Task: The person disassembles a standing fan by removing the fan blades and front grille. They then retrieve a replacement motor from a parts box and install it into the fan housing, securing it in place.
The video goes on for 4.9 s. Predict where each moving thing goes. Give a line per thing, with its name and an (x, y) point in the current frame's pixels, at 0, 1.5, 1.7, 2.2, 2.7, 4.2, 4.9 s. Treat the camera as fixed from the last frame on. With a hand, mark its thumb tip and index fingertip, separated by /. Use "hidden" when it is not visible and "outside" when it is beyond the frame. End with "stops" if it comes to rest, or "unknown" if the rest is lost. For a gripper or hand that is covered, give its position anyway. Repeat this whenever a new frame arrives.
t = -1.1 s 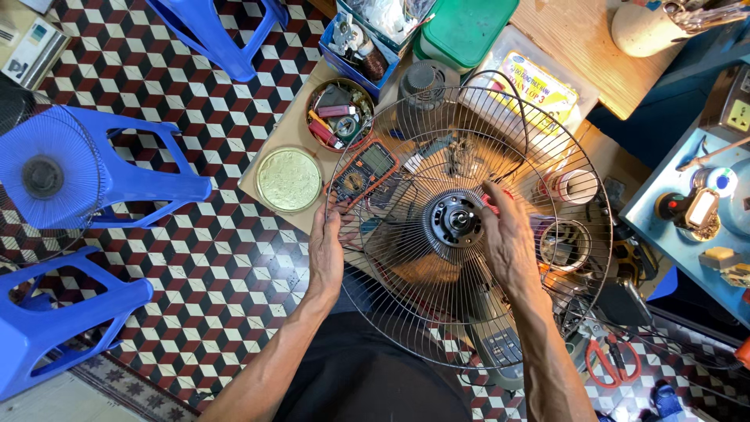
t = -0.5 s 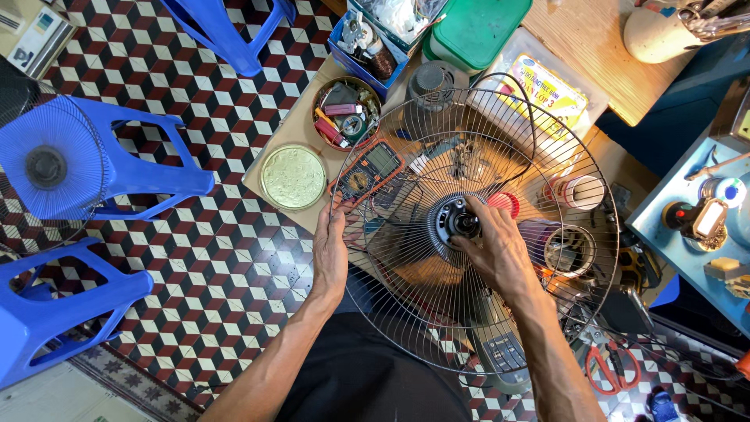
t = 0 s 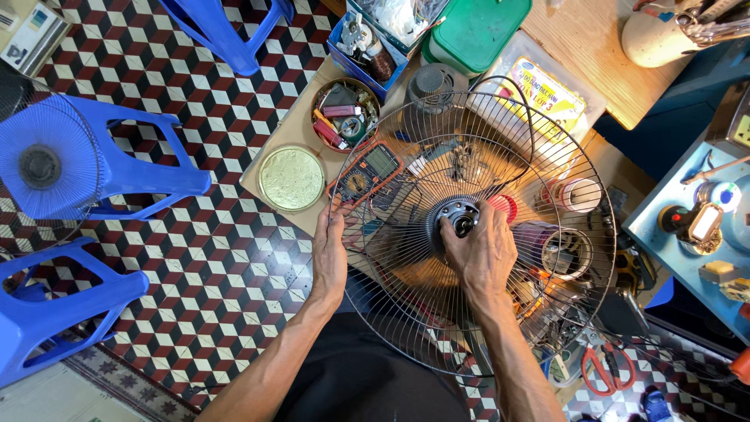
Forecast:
fan body with round wire rear grille: (461, 225) (462, 227) (461, 225) (464, 227) (468, 238) (456, 256) (460, 260)
left hand: (336, 214)/(346, 203) (333, 209)/(343, 196) (334, 208)/(346, 197) (336, 214)/(349, 207) (345, 221)/(349, 213) outside unknown
right hand: (443, 225)/(480, 204) (449, 241)/(458, 207) (445, 232)/(466, 207) (448, 219)/(482, 217) (456, 223)/(488, 234) (459, 267)/(471, 277) (455, 283)/(465, 279)

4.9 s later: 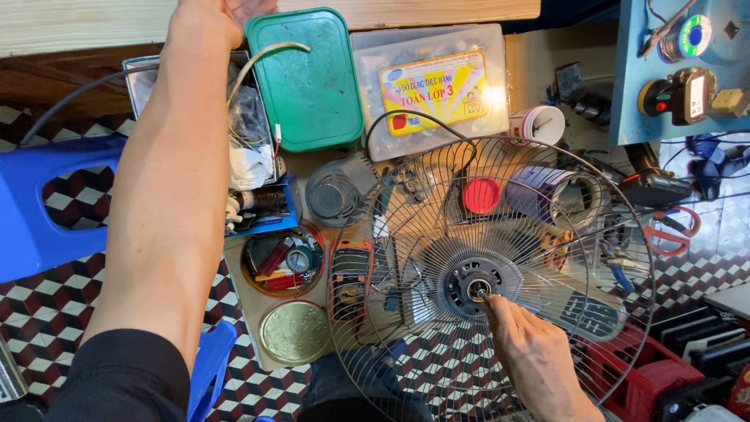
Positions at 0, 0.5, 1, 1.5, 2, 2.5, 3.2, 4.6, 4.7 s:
translucent gray three-blade fan propeller: hidden hidden hidden outside (217, 40) (232, 109) (267, 77) stops
fan body with round wire rear grille: (477, 288) (478, 289) (478, 291) (463, 271) (445, 250) (443, 256) (454, 259) (462, 267) (460, 267)
right hand: (492, 316)/(497, 306) (540, 315)/(539, 328) (485, 311)/(489, 288) (471, 277)/(478, 271) (448, 243)/(456, 238) (442, 250)/(447, 240) (449, 265)/(454, 218) (450, 271)/(453, 228) (450, 272)/(452, 228)

